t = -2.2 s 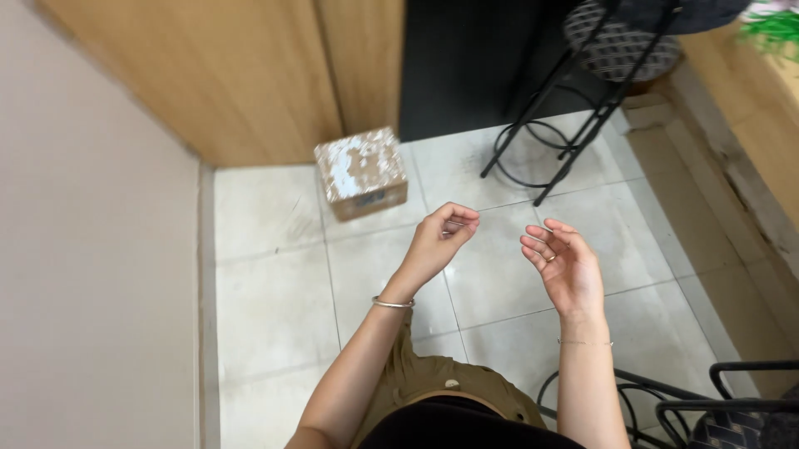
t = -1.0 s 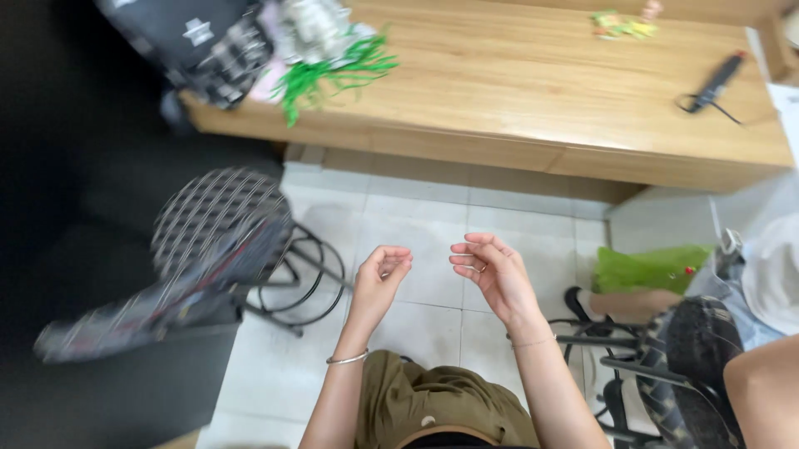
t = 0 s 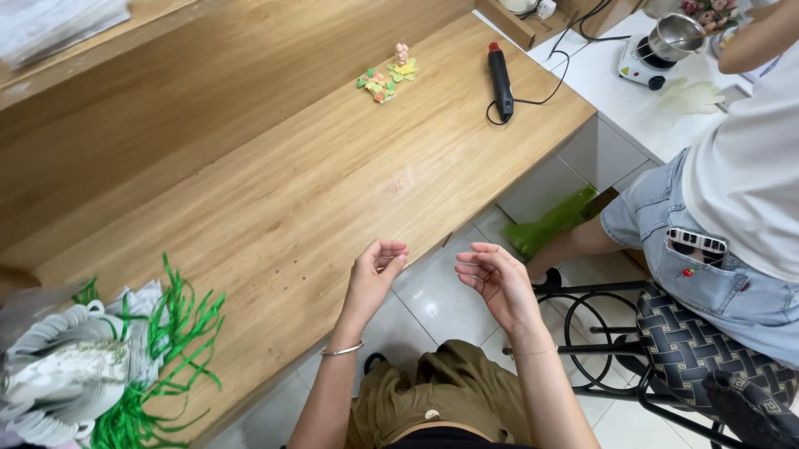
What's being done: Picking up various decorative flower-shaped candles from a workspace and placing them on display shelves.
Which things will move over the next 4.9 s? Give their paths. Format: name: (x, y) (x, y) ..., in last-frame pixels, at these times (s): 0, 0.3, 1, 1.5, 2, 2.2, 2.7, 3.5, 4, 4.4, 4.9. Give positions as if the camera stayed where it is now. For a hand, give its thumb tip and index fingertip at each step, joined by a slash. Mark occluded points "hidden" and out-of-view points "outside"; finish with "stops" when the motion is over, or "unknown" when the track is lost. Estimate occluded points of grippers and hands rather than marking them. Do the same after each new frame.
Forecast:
rectangular candle with colorful flowers and green leaves: (377, 85) (377, 85) (377, 85) (382, 98) (387, 110) (389, 115) (399, 120) (421, 40) (434, 69) (461, 87) (463, 129)
left hand: (403, 256)/(402, 248) (412, 205)/(407, 193) (402, 122)/(367, 105) (344, 128)/(347, 128) (357, 116)/(363, 115) (365, 122)/(368, 128) (395, 120)/(394, 132) (440, 46)/(411, 38) (462, 76)/(405, 72) (433, 128)/(419, 101) (438, 172)/(418, 162)
right hand: (486, 252)/(475, 247) (488, 197)/(478, 194) (427, 98)/(419, 101) (394, 91)/(391, 95) (387, 112)/(385, 111) (398, 97)/(395, 98) (415, 114)/(410, 117) (453, 40)/(423, 45) (458, 47)/(415, 52) (473, 60)/(433, 58) (483, 69)/(431, 77)

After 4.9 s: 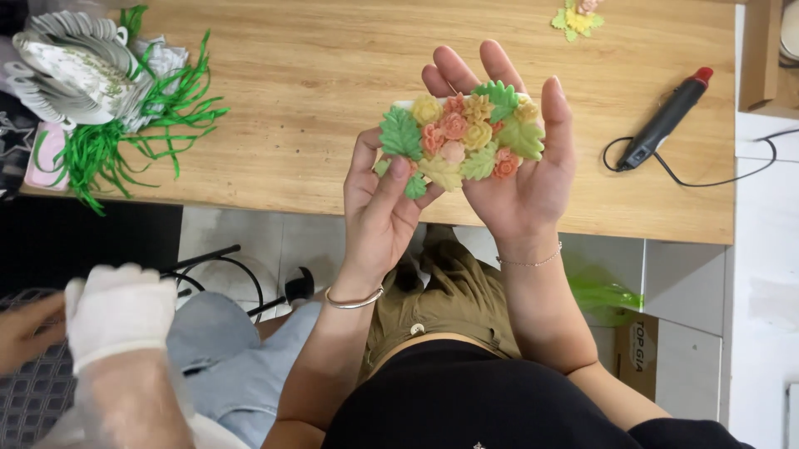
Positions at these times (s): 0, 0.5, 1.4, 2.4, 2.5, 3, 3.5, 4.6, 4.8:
rectangular candle with colorful flowers and green leaves: (458, 137) (505, 91) (721, 98) outside outside outside outside outside outside
left hand: (397, 161)/(394, 130) (442, 112)/(443, 84) (649, 133)/(671, 50) (592, 431)/(745, 404) outside outside outside outside outside
right hand: (558, 84)/(486, 40) (588, 52)/(530, 12) (779, 117)/(749, 63) outside outside outside outside outside outside

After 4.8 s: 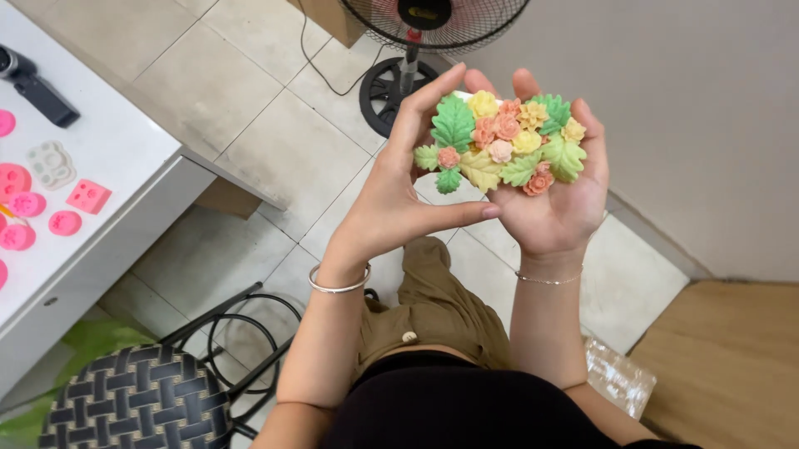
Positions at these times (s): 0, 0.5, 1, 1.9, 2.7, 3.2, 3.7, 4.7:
rectangular candle with colorful flowers and green leaves: (502, 142) outside outside outside outside outside outside outside
left hand: (492, 219)/(450, 78) outside outside outside outside outside outside outside
right hand: (582, 105)/(522, 70) outside outside outside outside outside outside outside

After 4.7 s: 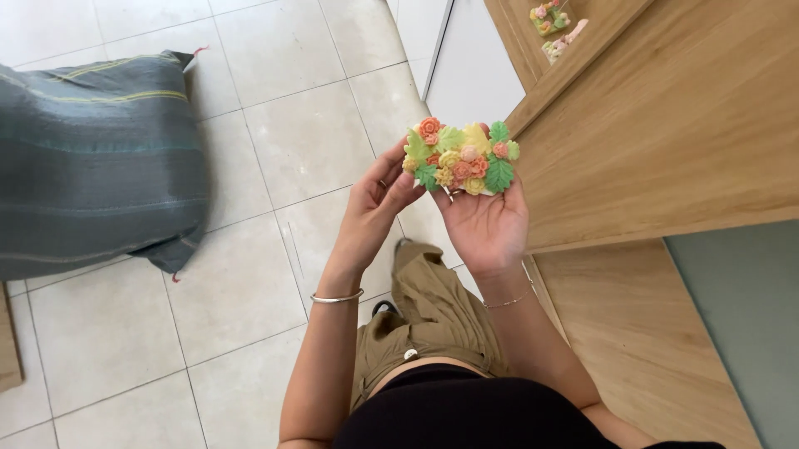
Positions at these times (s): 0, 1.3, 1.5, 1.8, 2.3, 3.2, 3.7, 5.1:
rectangular candle with colorful flowers and green leaves: (461, 157) outside outside outside outside outside outside outside
left hand: (414, 178)/(414, 137) outside outside outside outside outside outside outside
right hand: (510, 162)/(485, 126) outside outside outside outside outside outside outside

